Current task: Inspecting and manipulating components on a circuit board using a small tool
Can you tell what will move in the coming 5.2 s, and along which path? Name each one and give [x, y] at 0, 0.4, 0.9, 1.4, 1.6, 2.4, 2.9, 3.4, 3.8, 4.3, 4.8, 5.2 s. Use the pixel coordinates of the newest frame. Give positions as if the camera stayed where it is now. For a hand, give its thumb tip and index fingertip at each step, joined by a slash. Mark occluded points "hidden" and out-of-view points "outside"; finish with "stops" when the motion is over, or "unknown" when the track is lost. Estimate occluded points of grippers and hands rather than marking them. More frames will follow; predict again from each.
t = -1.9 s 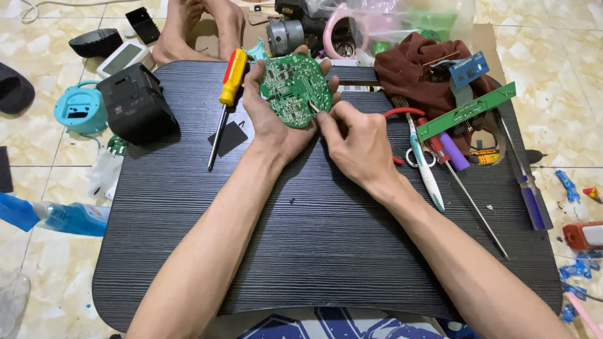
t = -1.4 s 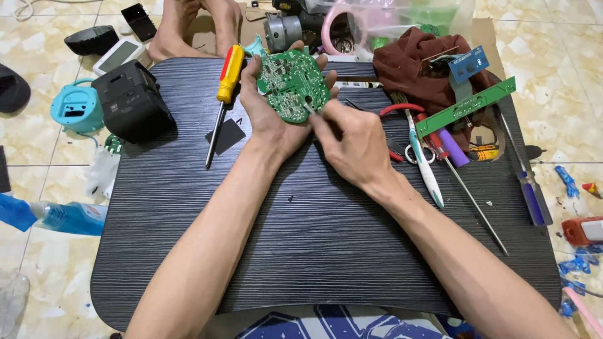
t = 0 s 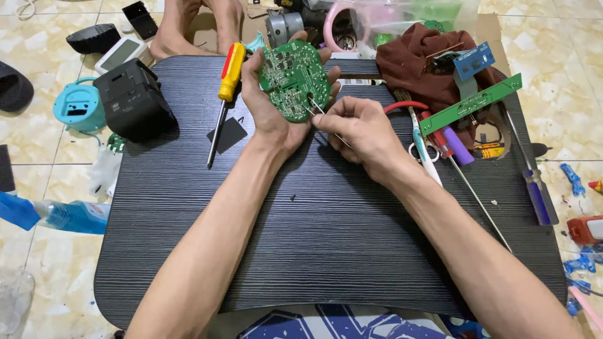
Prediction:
metal tweezers: [331, 127] [328, 126] [328, 124] [327, 126] [322, 110] [330, 124] [335, 103] [338, 119] [331, 119] [333, 121] stops
left hand: [258, 55]/[303, 33] [255, 56]/[297, 31] [254, 55]/[296, 29] [258, 55]/[296, 28] [258, 53]/[303, 30] [270, 50]/[311, 36] [273, 59]/[311, 25] [279, 50]/[314, 37] [273, 58]/[304, 37] [272, 68]/[300, 41] [275, 67]/[302, 39] [273, 58]/[321, 40]
right hand: [318, 118]/[327, 128] [319, 114]/[326, 125] [319, 108]/[324, 122] [320, 108]/[325, 121] [315, 114]/[324, 120] [320, 105]/[328, 119] [329, 103]/[334, 113] [325, 106]/[333, 116] [330, 103]/[334, 119] [331, 102]/[338, 120] [332, 99]/[340, 122] [332, 97]/[336, 110]

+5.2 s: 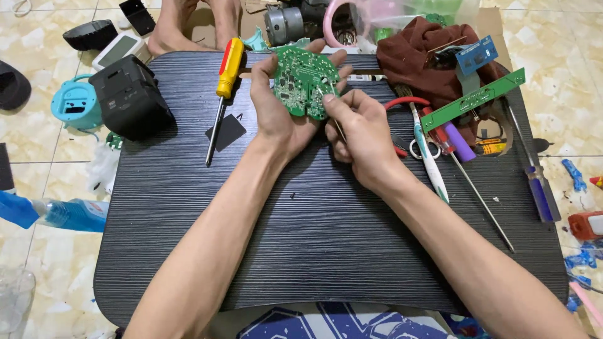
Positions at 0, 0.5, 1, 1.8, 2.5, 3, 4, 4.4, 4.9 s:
metal tweezers: [337, 122] [338, 125] [337, 123] [336, 125] [334, 109] [340, 104] [340, 105] [340, 106] [337, 122]
left hand: [272, 59]/[320, 40] [263, 56]/[314, 33] [271, 62]/[322, 41] [276, 68]/[318, 43] [280, 58]/[332, 51] [276, 49]/[332, 50] [281, 54]/[334, 58] [282, 54]/[336, 57] [268, 60]/[321, 43]
right hand: [332, 97]/[336, 110] [331, 98]/[338, 113] [337, 99]/[331, 115] [335, 100]/[333, 116] [329, 103]/[339, 117] [331, 103]/[341, 116] [331, 108]/[344, 120] [330, 107]/[344, 119] [332, 97]/[335, 110]

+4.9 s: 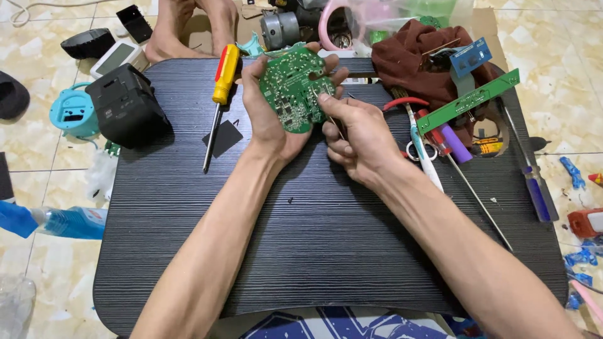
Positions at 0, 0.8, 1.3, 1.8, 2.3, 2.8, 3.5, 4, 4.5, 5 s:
round green circuit board: [296, 89] [299, 84] [302, 91] [309, 94] [307, 89] [311, 90] [296, 84] [291, 76] [290, 76] [298, 86]
metal tweezers: [333, 121] [332, 121] [336, 124] [346, 121] [347, 121] [342, 107] [334, 122] [321, 121] [329, 154] [329, 154]
red-handled pliers: [388, 106] [388, 106] [388, 106] [388, 106] [388, 106] [388, 106] [388, 106] [388, 106] [369, 110] [355, 105]
left hand: [262, 61]/[315, 43] [262, 53]/[316, 38] [274, 63]/[317, 43] [279, 57]/[334, 53] [280, 47]/[328, 42] [286, 48]/[335, 45] [259, 56]/[309, 37] [252, 50]/[293, 29] [251, 49]/[297, 33] [270, 55]/[315, 49]
right hand: [328, 97]/[330, 110] [332, 99]/[324, 108] [333, 98]/[330, 108] [337, 102]/[346, 115] [338, 109]/[339, 111] [334, 107]/[339, 112] [324, 112]/[330, 114] [329, 132]/[335, 129] [360, 112]/[365, 98] [332, 109]/[328, 86]

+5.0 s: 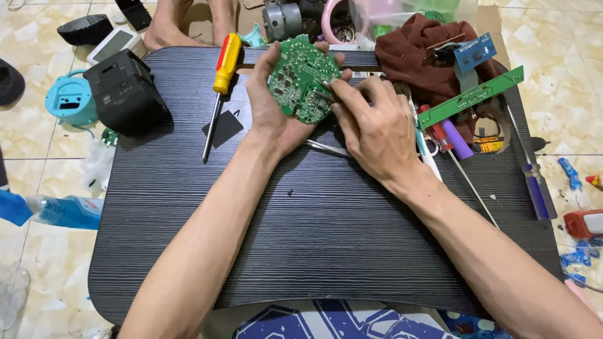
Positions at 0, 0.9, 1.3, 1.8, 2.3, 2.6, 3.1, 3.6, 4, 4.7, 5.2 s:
round green circuit board: [303, 79] [303, 85] [304, 84] [298, 73] [300, 71] [299, 74] [324, 72] [327, 83] [320, 87] [318, 87] [321, 79]
metal tweezers: [333, 150] [333, 150] [333, 150] [333, 150] [321, 146] [339, 107] [357, 94] [355, 100] [345, 108] [343, 102] [344, 94]
red-handled pliers: [363, 98] [347, 106] [345, 105] [372, 94] [408, 104] stops
left hand: [276, 47]/[322, 42] [276, 50]/[320, 47] [277, 49]/[322, 45] [263, 41]/[309, 32] [264, 40]/[308, 22] [268, 42]/[312, 30] [289, 48]/[328, 44] [336, 89]/[332, 78] [335, 106]/[329, 94] [330, 104]/[323, 94] [334, 95]/[325, 84]
right hand: [337, 104]/[333, 80] [334, 111]/[335, 104] [335, 111]/[336, 102] [362, 99]/[365, 84] [322, 152]/[325, 136] [342, 114]/[342, 104] [350, 101]/[351, 85] [353, 104]/[356, 95] [344, 110]/[345, 108] [342, 102]/[352, 110] [345, 97]/[354, 105]

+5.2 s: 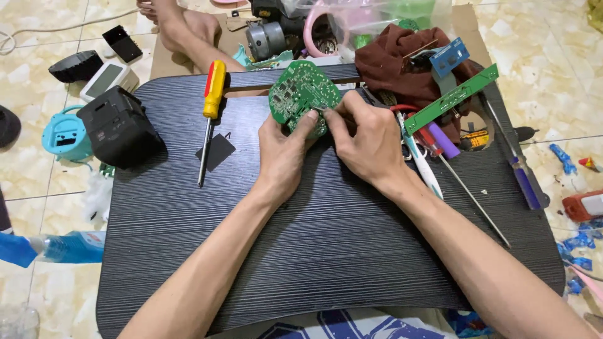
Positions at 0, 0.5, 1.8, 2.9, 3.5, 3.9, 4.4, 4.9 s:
round green circuit board: [304, 97] [303, 91] [297, 95] [294, 95] [293, 97] [295, 89] stops
metal tweezers: [325, 112] [319, 107] [314, 114] [312, 112] [327, 97] [324, 113] [318, 112] [310, 111]
left hand: [317, 112]/[309, 101] [313, 109]/[305, 95] [306, 112]/[300, 102] [305, 113]/[296, 101] [302, 113]/[294, 101] [304, 111]/[294, 100] [306, 110]/[297, 104] [307, 111]/[301, 106]
right hand: [328, 113]/[338, 120] [322, 108]/[329, 116] [315, 118]/[322, 125] [316, 115]/[318, 118] [330, 100]/[332, 100] [317, 113]/[321, 109] [316, 120]/[322, 116] [312, 113]/[317, 116]

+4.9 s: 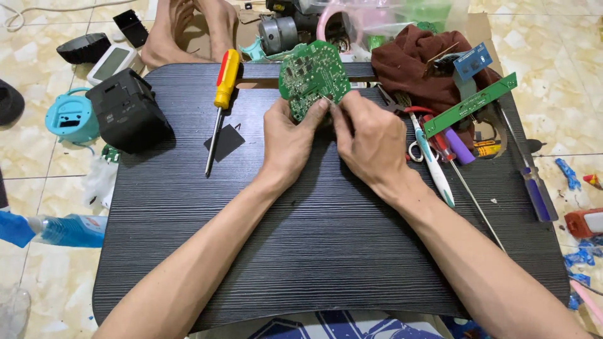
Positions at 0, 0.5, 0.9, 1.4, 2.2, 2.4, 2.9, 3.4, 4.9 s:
right hand: [332, 106]/[336, 109] [329, 107]/[333, 110] [331, 105]/[337, 113] [329, 110]/[333, 119] [345, 104]/[348, 99] [344, 104]/[358, 84] [334, 108]/[334, 79] [329, 112]/[330, 92] [335, 110]/[331, 82]

